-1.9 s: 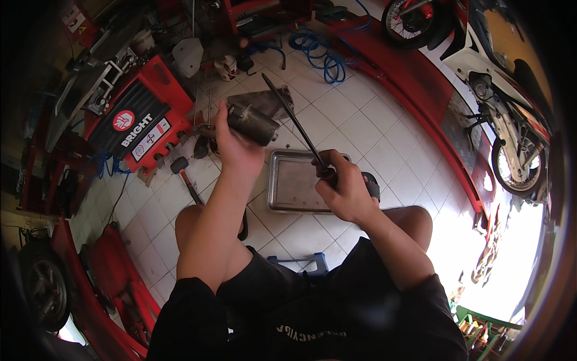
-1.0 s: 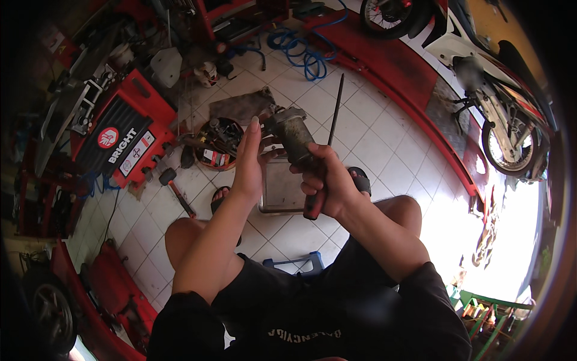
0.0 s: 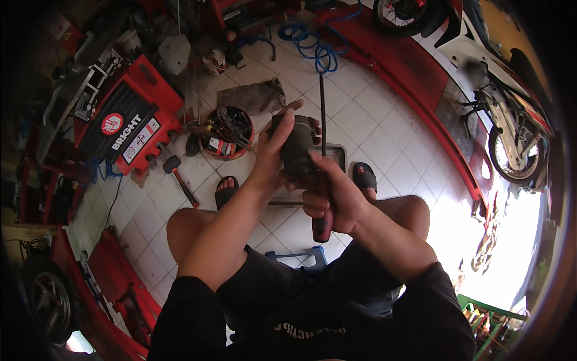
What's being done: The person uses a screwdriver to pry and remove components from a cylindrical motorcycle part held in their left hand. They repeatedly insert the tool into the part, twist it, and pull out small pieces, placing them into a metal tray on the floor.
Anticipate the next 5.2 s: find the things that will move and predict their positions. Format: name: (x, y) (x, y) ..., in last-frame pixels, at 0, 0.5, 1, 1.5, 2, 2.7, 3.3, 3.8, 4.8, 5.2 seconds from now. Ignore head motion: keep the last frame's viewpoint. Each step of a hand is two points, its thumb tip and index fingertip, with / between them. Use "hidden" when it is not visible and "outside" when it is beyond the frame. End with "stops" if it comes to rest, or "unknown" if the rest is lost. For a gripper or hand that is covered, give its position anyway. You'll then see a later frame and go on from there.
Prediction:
dark cylindrical starter motor: (296, 144) (220, 146) (179, 171) (197, 158) (243, 148) (275, 170) (280, 161) (281, 155) (267, 151) (255, 149)
long red-handled screwdriver: (324, 155) (331, 135) (305, 187) (287, 182) (316, 130) (325, 121) (327, 118) (322, 122) (263, 127) (264, 114)
small metal screw: hidden hidden hidden hidden hidden (271, 155) (277, 147) (278, 138) hidden hidden
left hand: (278, 112)/(299, 106) (198, 125)/(226, 121) (167, 149)/(194, 143) (175, 134)/(205, 128) (208, 114)/(240, 117) (246, 121)/(271, 134) (251, 110)/(277, 127) (252, 102)/(277, 120) (239, 102)/(261, 114) (233, 102)/(246, 101)
right hand: (315, 150)/(289, 174) (328, 151)/(325, 146) (309, 202)/(312, 200) (295, 193)/(295, 191) (296, 144)/(298, 139) (275, 161)/(280, 150) (285, 151)/(288, 143) (286, 141)/(288, 134) (277, 142)/(284, 128) (272, 142)/(283, 129)

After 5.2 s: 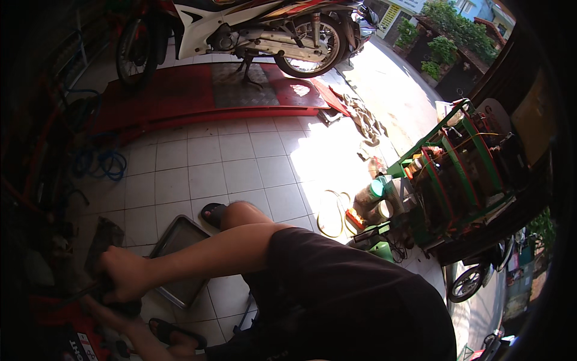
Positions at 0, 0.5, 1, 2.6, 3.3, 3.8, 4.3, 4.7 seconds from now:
dark cylindrical starter motor: (122, 302) (123, 301) (127, 298) (136, 283) (139, 290) (144, 292) (146, 288) (145, 286)
long red-handled screwdriver: (93, 288) hidden hidden (113, 291) (104, 251) (110, 245) (109, 261) (114, 272)
left hand: (80, 293)/(87, 279) (92, 295)/(97, 276) (99, 287)/(106, 267) (101, 281)/(115, 273) (104, 280)/(118, 266) (108, 278)/(127, 268) (104, 282)/(123, 272) (102, 287)/(120, 272)
right hand: (113, 298)/(110, 281) (119, 293)/(118, 281) (121, 295)/(121, 279) (120, 277)/(119, 273) (117, 280)/(116, 273) (121, 284)/(122, 271) (127, 288)/(130, 270) (126, 286)/(122, 268)

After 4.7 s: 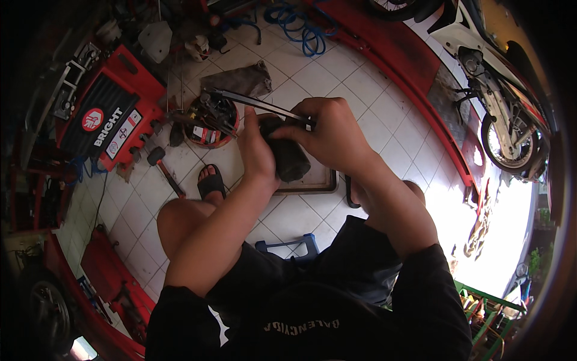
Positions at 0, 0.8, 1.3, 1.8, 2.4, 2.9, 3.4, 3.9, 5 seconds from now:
dark cylindrical starter motor: (288, 152) (285, 151) (286, 155) (284, 147) (243, 129) (236, 127) (238, 128) (239, 129) (231, 123)
long red-handled screwdriver: (284, 113) (286, 158) (281, 155) (285, 100) (309, 117) (300, 163) (301, 163) (301, 163) (287, 159)
small metal screw: hidden hidden hidden (277, 128) (234, 106) (228, 107) (230, 108) (231, 110) hidden
left hand: (243, 107)/(277, 117) (241, 109)/(278, 119) (246, 107)/(276, 121) (246, 112)/(277, 120) (204, 90)/(228, 100) (196, 89)/(218, 98) (198, 88)/(219, 98) (197, 89)/(219, 99) (198, 85)/(216, 92)
right hand: (281, 135)/(294, 118) (284, 135)/(293, 128) (285, 136)/(297, 128) (299, 120)/(300, 110) (320, 137)/(324, 137) (311, 175)/(316, 182) (308, 174)/(314, 178) (307, 175)/(314, 176) (292, 163)/(291, 171)

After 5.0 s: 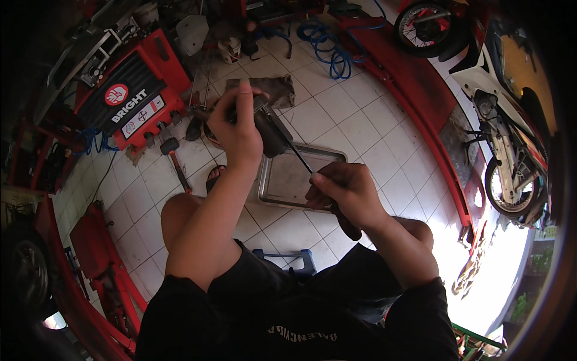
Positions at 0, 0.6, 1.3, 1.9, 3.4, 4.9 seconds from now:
dark cylindrical starter motor: (268, 128) (262, 124) (269, 127) (280, 131) (256, 125) (287, 135)
long red-handled screwdriver: (311, 172) (302, 171) (301, 176) (305, 178) (320, 199) (315, 179)
left hand: (245, 85)/(258, 96) (234, 80)/(252, 91) (249, 82)/(262, 93) (263, 85)/(276, 95) (235, 83)/(250, 88) (271, 89)/(281, 103)
right hand: (316, 177)/(312, 184) (304, 178)/(307, 171) (302, 179)/(299, 170) (305, 181)/(305, 163) (296, 169)/(297, 158) (312, 160)/(307, 154)

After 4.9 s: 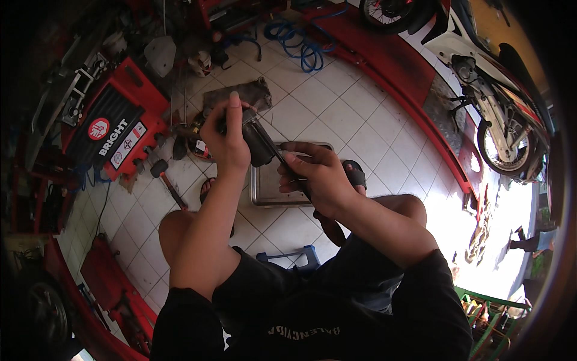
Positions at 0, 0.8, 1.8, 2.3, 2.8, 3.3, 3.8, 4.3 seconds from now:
dark cylindrical starter motor: (257, 138) (259, 136) (242, 132) (244, 135) (250, 137) (254, 142) (248, 136) (222, 125)
long red-handled screwdriver: (293, 176) (299, 173) (287, 168) (285, 170) (289, 169) (286, 183) (288, 174) (318, 128)
left hand: (232, 98)/(246, 109) (267, 105)/(254, 105) (231, 92)/(229, 103) (227, 90)/(234, 102) (234, 92)/(239, 103) (234, 110)/(240, 112) (225, 98)/(228, 101) (194, 100)/(212, 104)
right hand: (285, 158)/(282, 152) (289, 155)/(290, 146) (283, 173)/(282, 152) (282, 165)/(282, 151) (281, 163)/(283, 158) (281, 178)/(272, 186) (281, 164)/(271, 171) (302, 152)/(307, 153)

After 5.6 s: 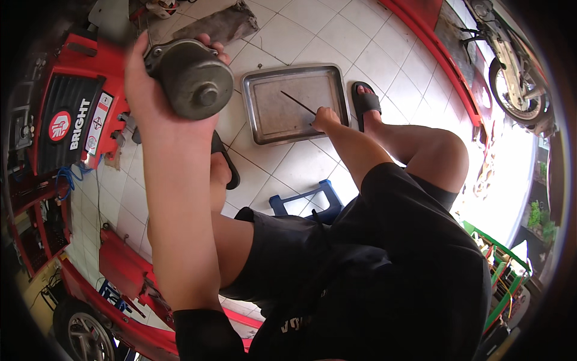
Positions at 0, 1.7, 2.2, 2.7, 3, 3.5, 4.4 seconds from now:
dark cylindrical starter motor: (190, 78) (332, 68) (344, 91) (328, 89) (324, 93) (329, 92) (334, 95)
long red-handled screwdriver: (307, 108) (449, 41) (478, 73) (453, 77) (440, 79) (445, 75) (389, 145)
small metal screw: hidden (372, 31) (392, 57) (364, 66) (345, 73) (348, 68) hidden
left hand: (146, 38)/(199, 38) (328, 58)/(327, 33) (324, 56)/(340, 31) (295, 41)/(324, 34) (298, 46)/(310, 30) (304, 49)/(316, 28) (340, 62)/(324, 33)
right hand: (318, 122)/(320, 118) (390, 42)/(371, 36) (399, 70)/(395, 48) (369, 76)/(375, 53) (359, 84)/(359, 61) (361, 75)/(364, 56) (369, 92)/(377, 68)

